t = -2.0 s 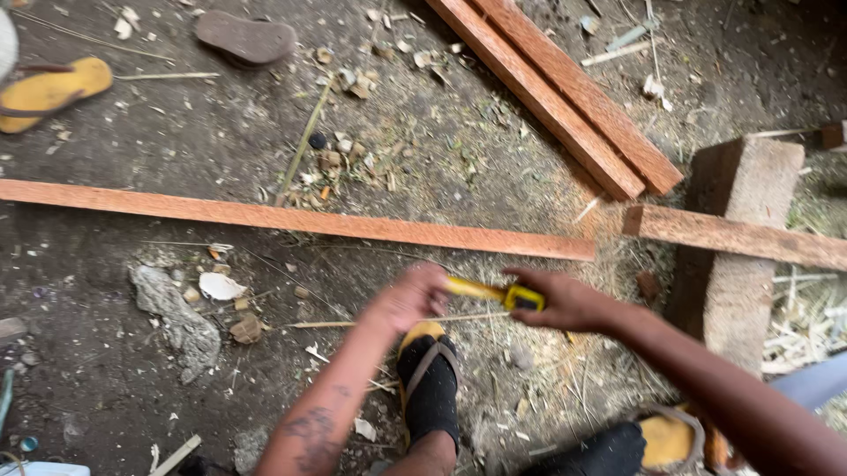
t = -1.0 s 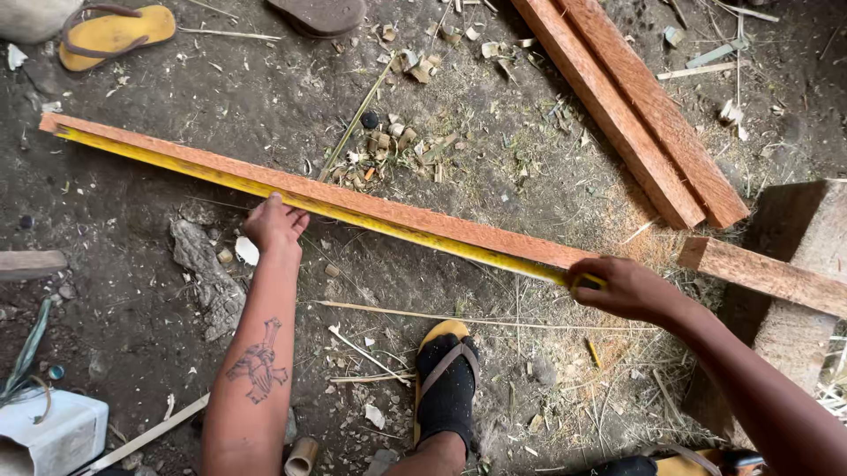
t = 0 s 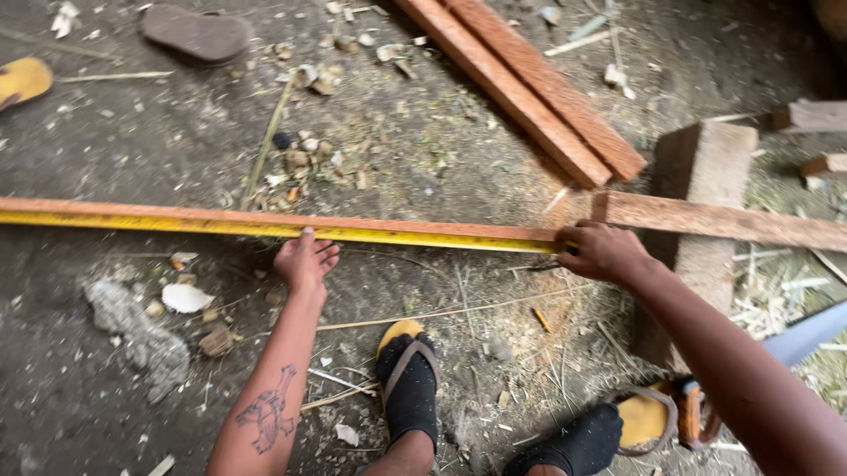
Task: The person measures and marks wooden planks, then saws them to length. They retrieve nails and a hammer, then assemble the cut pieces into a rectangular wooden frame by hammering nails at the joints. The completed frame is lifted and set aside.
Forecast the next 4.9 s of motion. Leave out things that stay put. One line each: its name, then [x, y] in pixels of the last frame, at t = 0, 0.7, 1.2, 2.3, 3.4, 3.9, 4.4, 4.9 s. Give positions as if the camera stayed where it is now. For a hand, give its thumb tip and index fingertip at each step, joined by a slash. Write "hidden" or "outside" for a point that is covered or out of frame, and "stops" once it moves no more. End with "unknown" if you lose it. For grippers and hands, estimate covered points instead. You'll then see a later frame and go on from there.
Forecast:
yellow and black tape measure: [566, 245] [587, 255] [583, 252] [622, 326] [608, 288] [581, 321] [621, 365] [584, 339]
long reddish wooden plank: [265, 221] [265, 221] [265, 221] [265, 221] [346, 83] [467, 21] stops
long brown speckled wooden plank: [768, 226] [768, 226] [768, 226] [768, 226] [768, 226] outside [608, 230] [500, 229]
left hand: [309, 230]/[312, 237] [324, 235]/[327, 241] [321, 235]/[324, 239] [534, 285]/[534, 295] [432, 140]/[437, 141] [646, 236]/[630, 204] [320, 209]/[321, 167] [504, 233]/[509, 233]
right hand: [560, 254]/[559, 244] [587, 249]/[583, 255] [583, 248]/[594, 261] [597, 316]/[594, 278] [586, 294]/[631, 243] [563, 321]/[587, 284] [600, 340]/[601, 341] [577, 321]/[561, 315]

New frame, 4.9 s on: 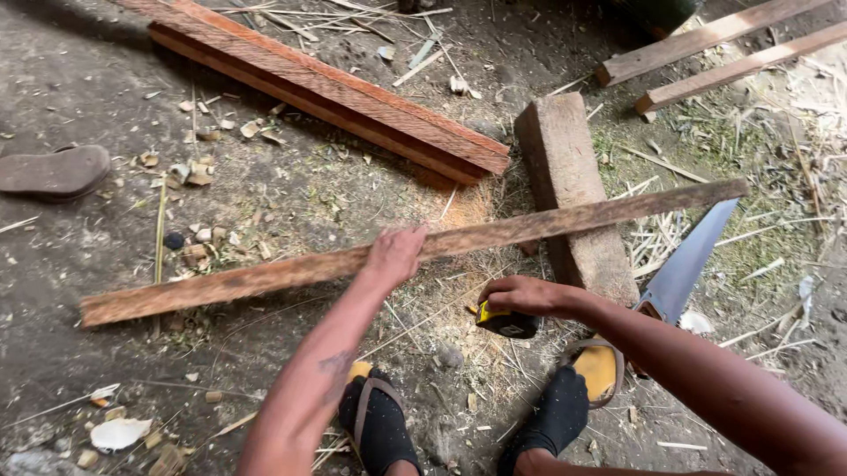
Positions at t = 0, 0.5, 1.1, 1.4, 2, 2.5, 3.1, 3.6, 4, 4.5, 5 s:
yellow and black tape measure: [507, 319] [508, 309] [536, 268] [454, 271] [486, 267] [630, 281] [676, 276] [671, 281] [668, 282] [675, 293] [642, 315]
long brown speckled wooden plank: [423, 246] [366, 270] [381, 270] [376, 268] [374, 268] [387, 273] [449, 264] [469, 262] [459, 262] [452, 266] [445, 270]
left hand: [412, 251]/[416, 249] [382, 280]/[385, 253] [164, 266]/[175, 264] [196, 262]/[212, 263] [224, 266]/[228, 271] [512, 254]/[495, 255] [604, 259]/[586, 255] [622, 275]/[585, 257] [619, 276]/[574, 255] [623, 273]/[574, 254] [625, 274]/[577, 247]
right hand: [492, 306]/[484, 305] [493, 308]/[494, 299] [517, 277]/[518, 252] [449, 272]/[462, 272] [478, 268]/[490, 260] [613, 273]/[618, 277] [668, 273]/[684, 285] [680, 271]/[687, 277] [682, 272]/[693, 285] [687, 282]/[698, 298] [641, 313]/[649, 316]

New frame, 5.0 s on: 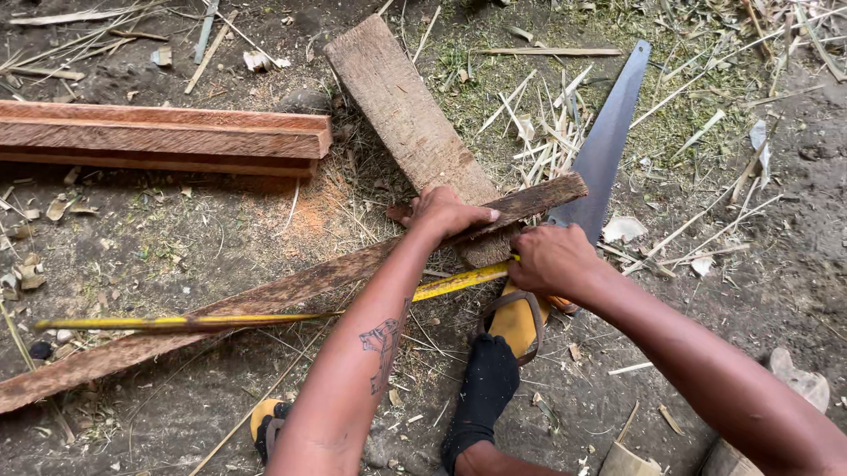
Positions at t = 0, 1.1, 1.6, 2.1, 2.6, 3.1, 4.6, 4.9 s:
yellow and black tape measure: [524, 262] [631, 307] stops
long brown speckled wooden plank: [278, 295] [300, 287] [292, 286] [303, 282] [307, 275] [304, 283] [312, 273] [314, 273]
hand saw: [596, 165] [585, 181] [552, 199] [504, 211] [524, 253] [495, 185] [497, 197] [520, 268]
left hand: [497, 219]/[451, 198] [493, 216]/[455, 216] [493, 212]/[458, 212] [493, 210]/[461, 212] [484, 204]/[450, 199] [486, 233]/[465, 203] [470, 240]/[461, 200] [467, 238]/[459, 194]
right hand: [516, 263]/[532, 260] [535, 282]/[552, 260] [593, 333]/[597, 333] [538, 330]/[543, 328] [569, 411]/[570, 402] [534, 328]/[538, 329] [532, 328]/[537, 323] [560, 410]/[564, 397]

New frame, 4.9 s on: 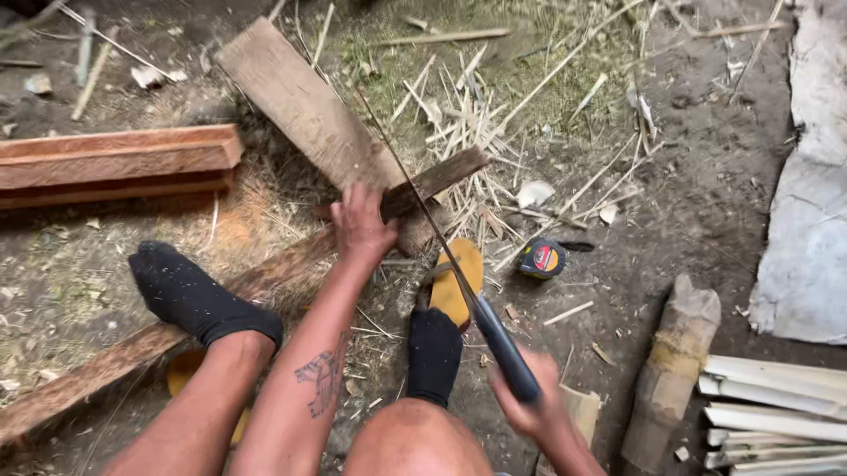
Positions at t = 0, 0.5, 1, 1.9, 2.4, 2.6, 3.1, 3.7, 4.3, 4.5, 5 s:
long brown speckled wooden plank: [245, 284] [244, 295] [240, 294] [245, 285] [245, 288] [246, 291] [248, 305] [249, 302] [249, 306] [253, 303] [247, 299]
hand saw: [443, 246] [433, 233] [409, 187] [388, 142] [411, 184] [394, 153] [425, 217] [399, 161] [398, 171] [450, 269] [423, 216]
left hand: [394, 227]/[378, 186] [396, 232]/[380, 193] [395, 229]/[383, 191] [394, 234]/[383, 194] [391, 229]/[378, 194] [389, 231]/[379, 191] [393, 251]/[368, 211] [359, 255]/[351, 243] [353, 249]/[355, 236] [354, 248]/[356, 229] [355, 246]/[357, 224]
right hand: [491, 365]/[492, 352] [471, 336]/[481, 334] [452, 300]/[461, 298] [438, 272]/[452, 276] [459, 310]/[472, 310] [432, 266]/[440, 268] [465, 333]/[473, 329] [440, 273]/[445, 272] [436, 277]/[449, 284] [486, 366]/[498, 339] [461, 312]/[466, 306]

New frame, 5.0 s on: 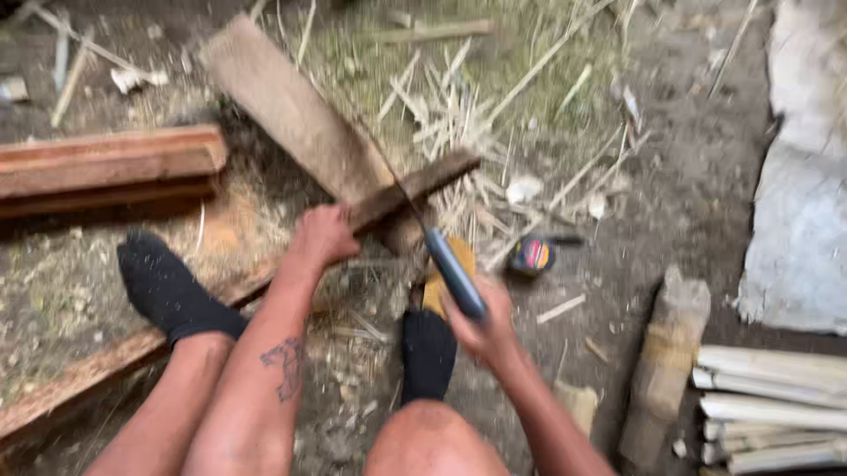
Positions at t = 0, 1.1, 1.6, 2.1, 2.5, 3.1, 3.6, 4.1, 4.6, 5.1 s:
long brown speckled wooden plank: [236, 294] [231, 290] [239, 293] [236, 282] [231, 290] [225, 275] [228, 279] [238, 280] [227, 270] [218, 265]
hand saw: [410, 205] [409, 201] [405, 200] [370, 125] [446, 265] [454, 260] [454, 267] [433, 238] [379, 140] [399, 175]
left hand: [344, 238]/[345, 216] [344, 236]/[340, 221] [342, 240]/[336, 228] [339, 235]/[337, 229] [338, 235]/[333, 227] [332, 234]/[329, 232] [330, 234]/[326, 233] [332, 231]/[327, 234] [321, 205]/[320, 194] [312, 214]/[316, 206]
right hand: [451, 300]/[456, 294] [456, 315]/[462, 315] [451, 307]/[460, 303] [405, 218]/[410, 221] [484, 364]/[488, 356] [494, 362]/[487, 333] [498, 375]/[498, 345] [477, 346]/[479, 331] [414, 240]/[419, 244] [445, 283]/[446, 276]

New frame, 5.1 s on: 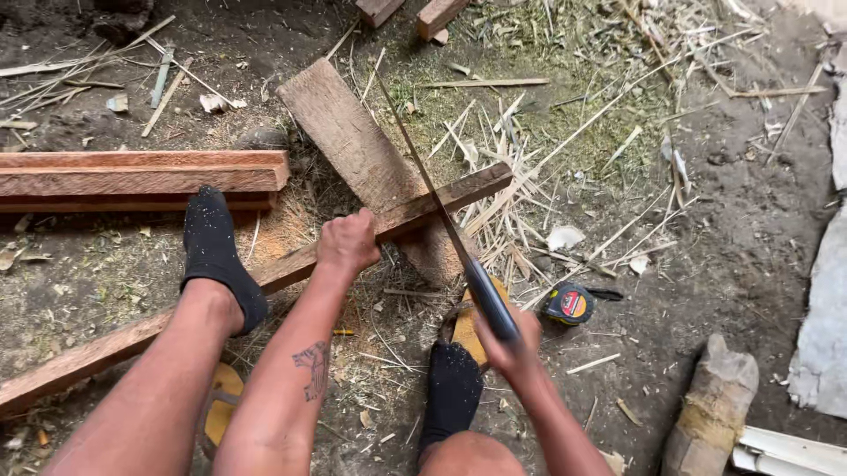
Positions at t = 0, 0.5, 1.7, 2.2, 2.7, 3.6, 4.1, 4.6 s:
long brown speckled wooden plank: [262, 280] [261, 272] [187, 328] [131, 384] [50, 424] [67, 388] [120, 353] [97, 336]
hand saw: [441, 212] [471, 278] [541, 190] [552, 206] [546, 202] stops
thick wooden block: [368, 165] [368, 165] [368, 165] [368, 165] [368, 165] [368, 165] [368, 167] [379, 150]
left hand: [354, 240]/[359, 233] [359, 242]/[355, 235] [375, 260]/[360, 228] [339, 303]/[325, 263] [195, 330]/[179, 307] [157, 355]/[139, 334] [269, 304]/[266, 276] [194, 308]/[205, 292]
right hand: [480, 324]/[481, 318] [515, 395]/[517, 364] [548, 307]/[560, 297] [497, 307]/[513, 295] outside [428, 388]/[444, 382] [408, 283]/[449, 211] [425, 224]/[450, 182]

